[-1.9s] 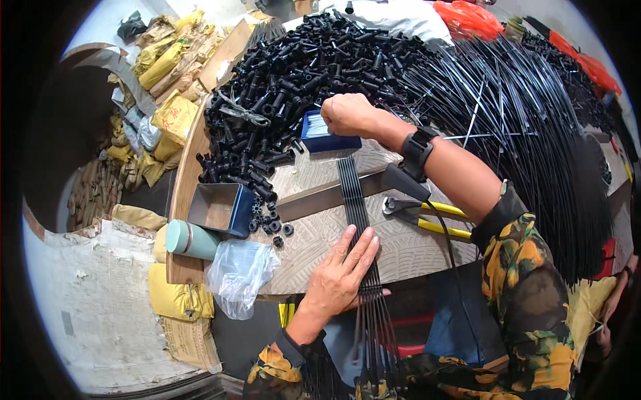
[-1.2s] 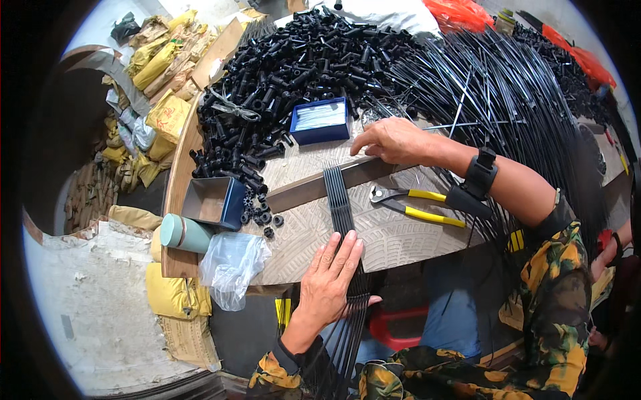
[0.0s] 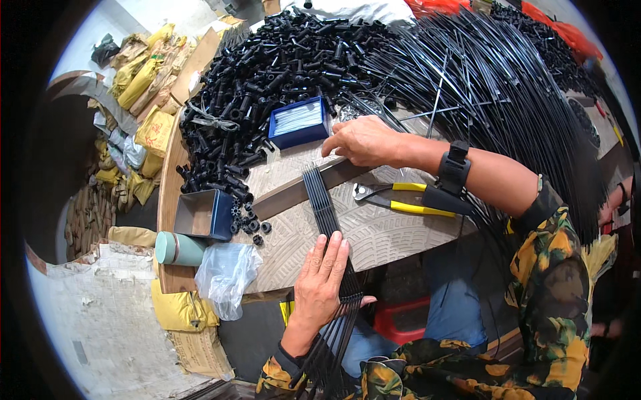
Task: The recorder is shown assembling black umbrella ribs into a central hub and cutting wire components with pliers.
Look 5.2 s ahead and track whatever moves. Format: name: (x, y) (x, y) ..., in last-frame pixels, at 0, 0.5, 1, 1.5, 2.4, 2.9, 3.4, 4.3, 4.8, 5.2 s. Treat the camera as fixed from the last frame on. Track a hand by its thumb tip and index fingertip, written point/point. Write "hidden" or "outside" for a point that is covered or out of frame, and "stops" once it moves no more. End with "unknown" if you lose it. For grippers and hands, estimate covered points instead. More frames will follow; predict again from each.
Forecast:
bundle of black umbrella ribs: (347, 280) (348, 282) (350, 281) (351, 279) (351, 263) (348, 251) (332, 249) (346, 334) (340, 336) (334, 308)
thin silver wire: (319, 163) (316, 166) (317, 165) (318, 163) (305, 154) (304, 155) hidden hidden hidden hidden
thin silver wire: hidden hidden hidden hidden hidden hidden (294, 165) (358, 308) (360, 332) (339, 329)
left hand: (372, 295)/(344, 244) (372, 295)/(349, 245) (374, 294)/(351, 243) (377, 294)/(352, 243) (367, 268)/(351, 233) (343, 255)/(347, 227) (363, 270)/(340, 230) (344, 319)/(342, 284) (352, 323)/(357, 287) (346, 308)/(349, 283)
right hand: (340, 155)/(327, 154) (331, 157)/(323, 156) (332, 154)/(326, 153) (329, 155)/(324, 155) (302, 115)/(304, 112) (299, 114)/(301, 115) (302, 136)/(300, 133) (388, 307)/(367, 315) (391, 322)/(378, 333) (390, 316)/(355, 335)

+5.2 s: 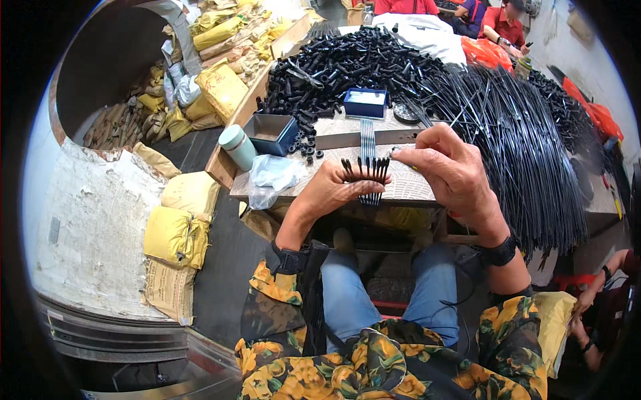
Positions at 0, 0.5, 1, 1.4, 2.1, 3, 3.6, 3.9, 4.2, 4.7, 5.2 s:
bundle of black umbrella ribs: (370, 190) (373, 185) (373, 187) (381, 202) (368, 281) (402, 280) (400, 320) (399, 336) stops
thin silver wire: hidden hidden hidden hidden hidden (383, 248) (377, 285) (368, 255) (377, 260) (377, 263) (372, 264)
thin silver wire: (391, 156) (387, 158) (379, 164) hidden hidden (408, 258) (400, 265) (396, 269) (391, 269) (386, 270) (391, 272)
left hand: (379, 188)/(386, 176) (385, 174)/(392, 158) (388, 195)/(387, 165) (375, 219)/(387, 186) (317, 246)/(312, 247) (399, 302)/(398, 300) (395, 283)/(408, 289) (401, 275)/(408, 272) (399, 275)/(402, 268) stops
right hand: (418, 160)/(402, 153) (418, 163)/(398, 155) (404, 177)/(387, 158) (404, 253)/(400, 241) (457, 351)/(460, 331) (391, 311)/(386, 307) (402, 301)/(369, 312) (355, 246)/(344, 237) (353, 254)/(349, 254) (346, 259)/(345, 257) (343, 263)/(335, 260)

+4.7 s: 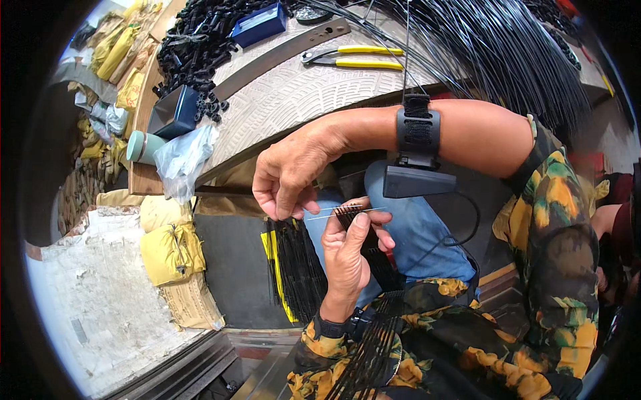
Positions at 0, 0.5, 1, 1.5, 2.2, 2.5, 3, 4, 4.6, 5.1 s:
bundle of black umbrella ribs: (392, 288) (394, 291) (396, 290) (394, 289) (394, 290) (394, 290) (395, 290) (369, 254) (356, 247) (352, 246)
thin silver wire: (330, 208) (325, 211) (324, 208) (322, 210) (322, 207) (325, 205) (325, 205) (337, 179) (329, 178) (326, 180)
thin silver wire: (347, 213) (355, 213) (360, 210) (360, 210) (359, 206) (359, 204) (351, 205) (343, 186) (332, 185) (328, 186)
black plastic umbrella hub: hidden hidden hidden hidden hidden hidden hidden hidden (220, 44) (232, 34)
left hand: (359, 216)/(363, 200) (365, 217)/(367, 198) (359, 212)/(365, 199) (356, 212)/(362, 196) (358, 210)/(361, 195) (357, 209)/(358, 192) (355, 208)/(353, 195) (350, 195)/(359, 191) (339, 191)/(351, 190) (335, 192)/(347, 191)
right hand: (286, 221)/(287, 216) (286, 226)/(278, 224) (287, 223)/(278, 220) (282, 228)/(272, 226) (280, 222)/(272, 221) (286, 215)/(278, 212) (297, 219)/(290, 214) (245, 31)/(243, 29) (221, 48)/(226, 37) (233, 53)/(238, 54)

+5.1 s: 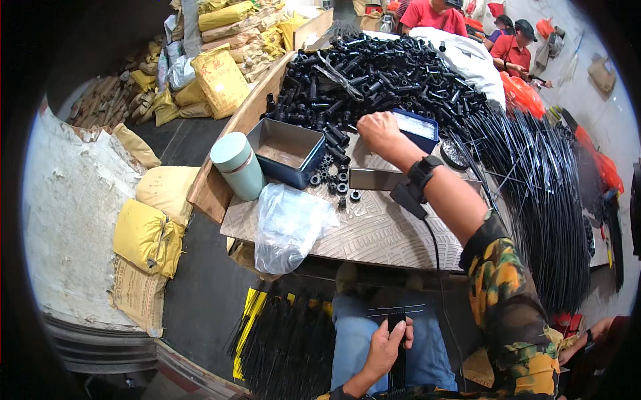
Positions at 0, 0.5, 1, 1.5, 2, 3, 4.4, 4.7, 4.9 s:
bundle of black umbrella ribs: (397, 368) (408, 376) outside outside outside (431, 389) (503, 337) stops
thin silver wire: (396, 307) (408, 306) (432, 335) (454, 352) (460, 358) (434, 351) hidden hidden hidden
thin silver wire: (396, 313) (408, 312) (433, 341) (452, 358) (458, 362) (431, 357) hidden hidden hidden
black plastic umbrella hub: hidden (465, 145) (471, 328) (455, 341) (453, 346) hidden hidden hidden hidden
black plastic umbrella hub: (411, 133) (471, 165) (502, 322) (475, 326) (471, 327) (442, 317) hidden hidden hidden
left hand: (402, 322)/(409, 322) (410, 322)/(416, 321) (418, 348)/(427, 345) (441, 371)/(435, 355) (448, 375)/(439, 350) (436, 372)/(423, 344) (462, 316)/(456, 298) (468, 314)/(461, 292) (466, 313)/(457, 291)
right hand: (366, 130)/(368, 133) (453, 159)/(458, 138) (482, 327)/(477, 313) (462, 329)/(450, 324) (456, 336)/(449, 332) (437, 335)/(430, 322) (449, 289)/(444, 262) (443, 285)/(434, 258) (434, 286)/(421, 263)

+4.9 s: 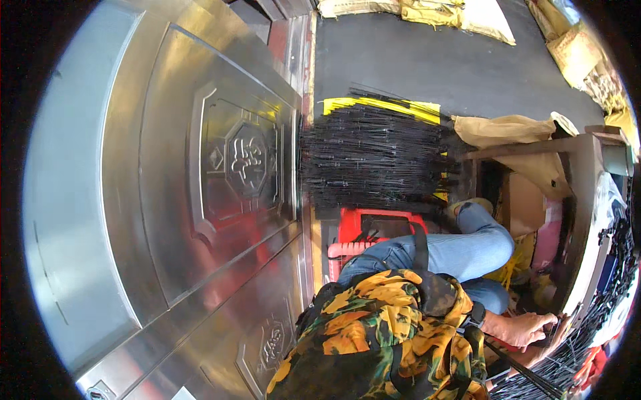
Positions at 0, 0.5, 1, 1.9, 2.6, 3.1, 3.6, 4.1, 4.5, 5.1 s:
bundle of black umbrella ribs: (521, 370) (524, 368) (513, 366) (498, 347) (497, 350) (499, 348) (499, 346) (500, 348) (497, 340) (504, 343)
thin silver wire: hidden hidden hidden (522, 341) (520, 336) (521, 335) (525, 331) (528, 329) (536, 309) (540, 309)
thin silver wire: hidden hidden hidden (520, 341) (519, 336) (520, 335) (523, 331) (526, 329) (533, 310) (537, 311)
black plastic umbrella hub: hidden hidden hidden (543, 330) (541, 324) (543, 324) (539, 323) (541, 322) (538, 302) (546, 298)
black plastic umbrella hub: hidden hidden hidden (544, 339) (537, 334) (540, 334) (539, 332) (542, 330) (524, 338) (525, 328)
left hand: (541, 334)/(555, 321) (542, 334)/(557, 320) (535, 337)/(551, 325) (524, 340)/(533, 319) (521, 337)/(532, 316) (521, 334)/(531, 316) (523, 330)/(528, 316) (529, 329)/(533, 312) (532, 312)/(538, 297) (536, 310)/(544, 296)
right hand: (555, 303)/(571, 289) (560, 304)/(576, 289) (552, 313)/(568, 301) (551, 329)/(552, 320) (547, 327)/(549, 314) (549, 326)/(550, 314) (545, 323)/(547, 312) (547, 324)/(548, 312) (536, 327)/(539, 314) (532, 315)/(534, 307)

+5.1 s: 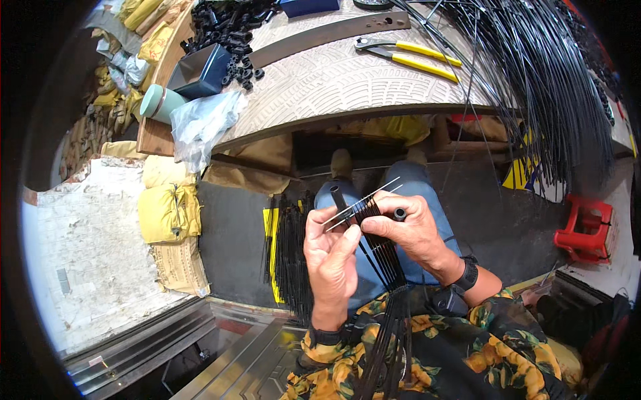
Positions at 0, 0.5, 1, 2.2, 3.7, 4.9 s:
bundle of black umbrella ribs: (397, 286) (399, 289) (401, 287) (387, 297) (390, 296) (377, 260)
thin silver wire: (363, 200) (351, 211) (358, 201) (369, 209) (355, 201) hidden
thin silver wire: (365, 207) (349, 217) (359, 209) (368, 217) (354, 211) hidden
black plastic umbrella hub: (340, 201) (329, 212) (333, 215) (364, 201) (330, 212) hidden
black plastic umbrella hub: (399, 215) (386, 228) (387, 223) (347, 165) (310, 182) hidden
left hand: (353, 229)/(337, 207) (336, 233)/(327, 212) (336, 234)/(335, 210) (365, 224)/(364, 203) (329, 230)/(334, 204) (323, 231)/(343, 200)
right hand: (364, 229)/(360, 216) (352, 229)/(355, 217) (354, 234)/(350, 231) (340, 188)/(330, 158) (350, 230)/(353, 211) (385, 205)/(375, 198)

